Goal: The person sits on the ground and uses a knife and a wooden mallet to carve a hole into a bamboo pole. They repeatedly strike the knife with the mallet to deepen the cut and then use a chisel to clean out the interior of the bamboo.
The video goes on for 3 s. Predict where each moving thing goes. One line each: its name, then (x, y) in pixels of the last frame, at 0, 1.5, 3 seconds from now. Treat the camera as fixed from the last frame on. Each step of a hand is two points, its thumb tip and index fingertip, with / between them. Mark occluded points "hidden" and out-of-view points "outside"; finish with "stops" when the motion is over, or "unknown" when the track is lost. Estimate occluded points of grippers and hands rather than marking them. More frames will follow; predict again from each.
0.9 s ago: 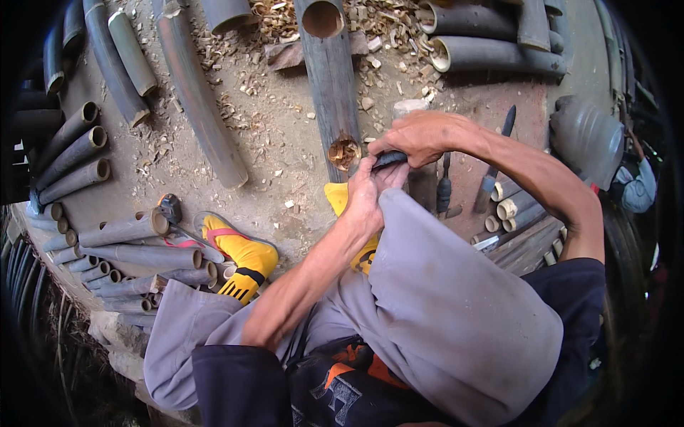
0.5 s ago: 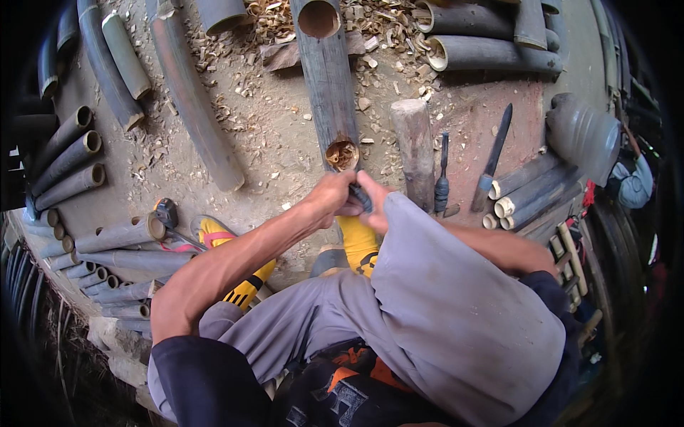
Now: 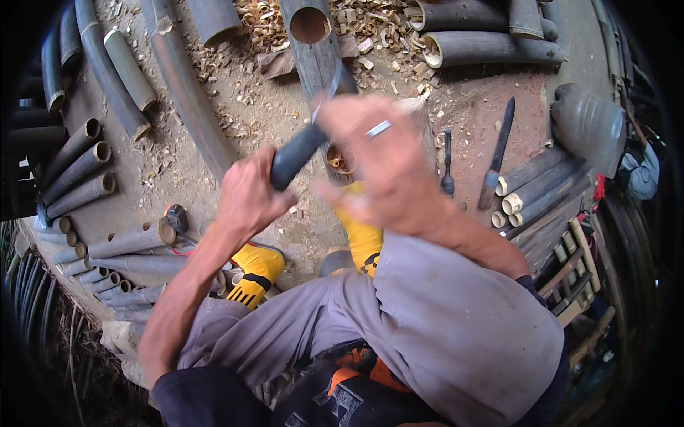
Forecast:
dark-handled carving knife: (300, 149) (338, 244) (413, 123)
left hand: (293, 190)/(277, 164) (346, 255)/(333, 242) (352, 151)/(364, 138)
right hand: (324, 191)/(322, 121) (344, 228)/(335, 224) (379, 156)/(366, 145)

